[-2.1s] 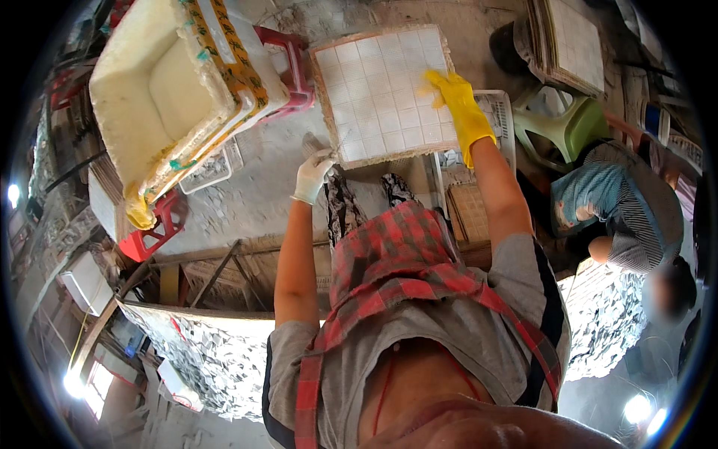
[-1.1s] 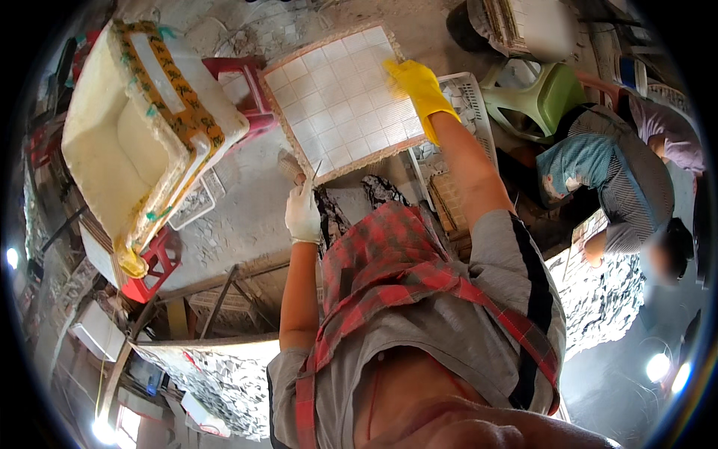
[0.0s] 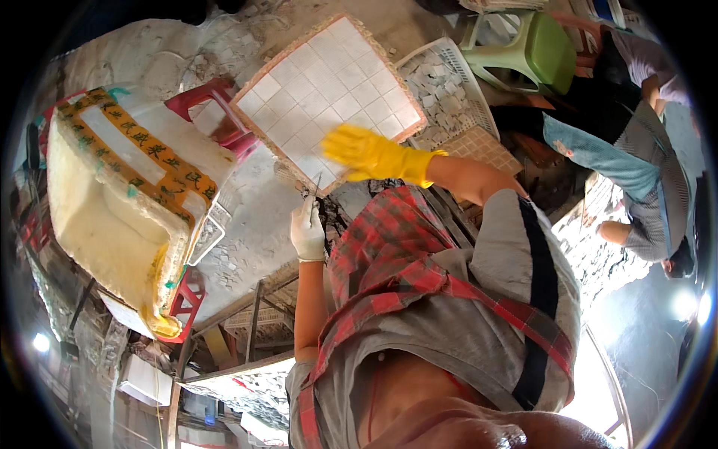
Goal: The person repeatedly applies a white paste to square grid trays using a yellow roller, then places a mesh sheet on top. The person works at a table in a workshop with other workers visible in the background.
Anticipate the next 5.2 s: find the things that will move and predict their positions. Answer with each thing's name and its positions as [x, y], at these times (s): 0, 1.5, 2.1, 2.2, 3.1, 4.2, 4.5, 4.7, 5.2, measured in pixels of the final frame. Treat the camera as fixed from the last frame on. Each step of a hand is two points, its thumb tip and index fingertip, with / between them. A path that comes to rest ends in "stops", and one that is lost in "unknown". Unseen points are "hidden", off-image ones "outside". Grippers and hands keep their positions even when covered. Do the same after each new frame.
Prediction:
metal tweezers: [316, 189] [282, 225] [115, 212] [120, 179] [137, 190] [132, 326] [155, 324] [176, 320] [289, 271]
white mesh sheet: hidden hidden hidden hidden hidden [102, 246] [91, 204] [84, 292] [321, 207]
left hand: [315, 210]/[313, 197] [285, 242]/[276, 229] [115, 222]/[112, 214] [118, 188]/[116, 182] [132, 205]/[135, 201] [146, 337]/[137, 330] [167, 334]/[161, 325] [188, 335]/[181, 325] [284, 285]/[286, 262]
right hand: [346, 154]/[327, 133] [297, 160]/[288, 145] [432, 67]/[434, 43] [406, 78]/[406, 47] [132, 234]/[102, 193] [81, 224]/[79, 207] [82, 174]/[78, 167] [51, 270]/[41, 247] [327, 89]/[310, 46]

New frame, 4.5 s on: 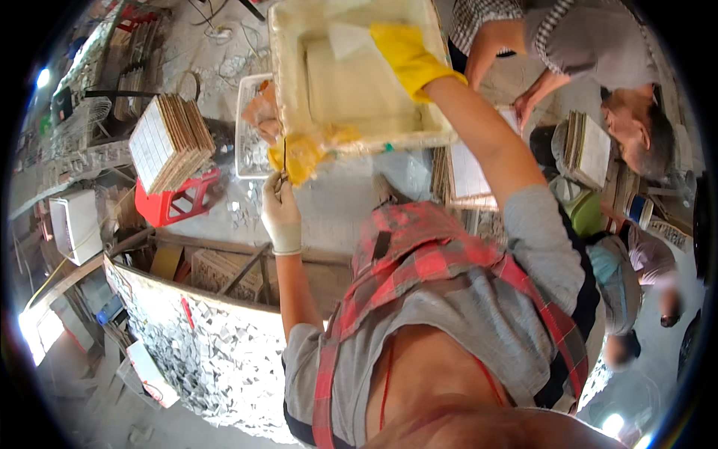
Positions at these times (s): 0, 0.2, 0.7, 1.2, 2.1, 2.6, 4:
metal tweezers: [283, 163] [316, 179] [454, 217] [447, 219] [443, 187] [439, 200] [442, 195]
white mesh sheet: [353, 45] [375, 62] [526, 186] [495, 192] [481, 165] stops
left hand: [288, 180]/[282, 170] [312, 200]/[306, 188] [449, 221]/[452, 212] [446, 220]/[446, 216] [437, 191]/[437, 189] [436, 203]/[435, 193] [433, 205]/[437, 197]
right hand: [380, 30]/[378, 23] [396, 24]/[398, 8] [582, 163]/[576, 152] [533, 183]/[525, 182] [515, 156]/[507, 156] [512, 156]/[505, 156] [498, 136]/[499, 123]

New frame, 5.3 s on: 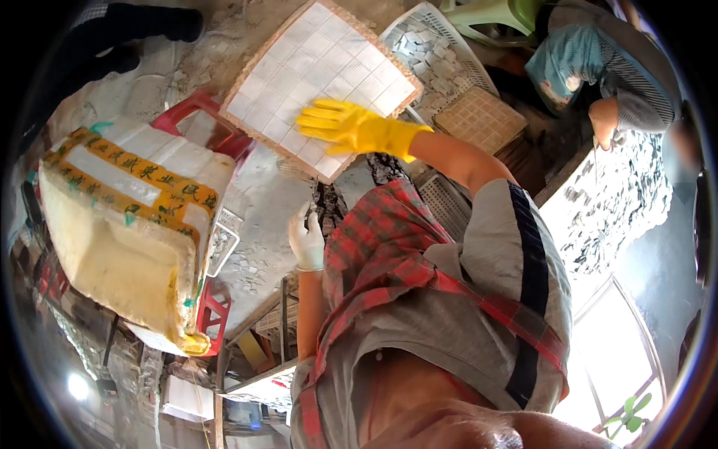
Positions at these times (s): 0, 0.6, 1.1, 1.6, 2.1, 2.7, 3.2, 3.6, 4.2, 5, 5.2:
metal tweezers: [312, 200] [281, 213] [114, 223] [136, 203] [124, 173] [140, 221] [114, 263] [166, 360] [207, 333] [369, 239] [351, 214]
white mesh sheet: hidden hidden hidden hidden hidden hidden hidden [105, 259] [90, 299] [390, 170] [374, 146]
left hand: [312, 214]/[308, 203] [286, 236]/[277, 225] [117, 233]/[114, 225] [133, 214]/[136, 211] [124, 182]/[126, 176] [141, 231]/[145, 227] [121, 276]/[122, 269] [178, 364]/[167, 361] [225, 344]/[216, 335] [366, 244]/[365, 228] [352, 217]/[349, 204]
right hand: [334, 122]/[317, 94] [320, 125]/[312, 102] [399, 43]/[400, 14] [149, 169]/[89, 161] [95, 292]/[57, 302] [134, 212]/[136, 179] [128, 209]/[142, 202] [81, 247]/[75, 222] [53, 288]/[47, 269] [407, 109]/[399, 93] [406, 92]/[398, 89]

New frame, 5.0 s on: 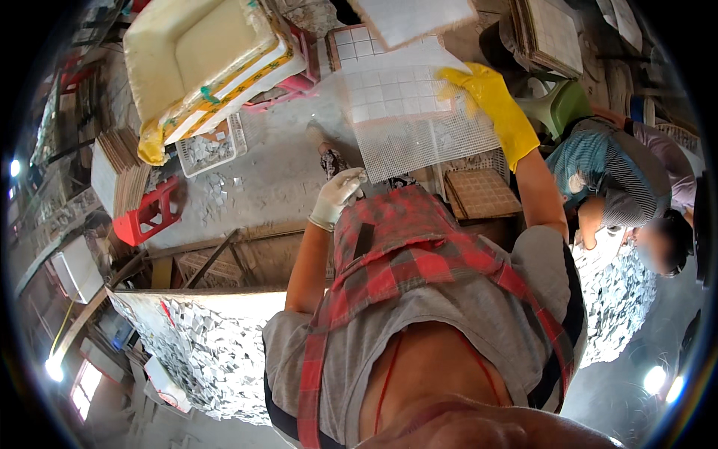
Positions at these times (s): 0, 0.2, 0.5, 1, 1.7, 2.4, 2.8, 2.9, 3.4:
metal tweezers: [359, 180] [356, 159] [350, 112] [348, 108] [349, 117] stops
white mesh sheet: [413, 112] [408, 104] [395, 69] [391, 70] stops
left hand: [355, 179]/[360, 171] [355, 158]/[358, 152] [343, 123]/[346, 116] [342, 115]/[343, 110] [342, 126]/[342, 120] stops
right hand: [446, 70]/[445, 69] [448, 77]/[444, 79] [440, 57]/[429, 58] [431, 55]/[424, 56] [429, 57]/[424, 57] [431, 54]/[434, 63] [426, 67]/[427, 73] stops

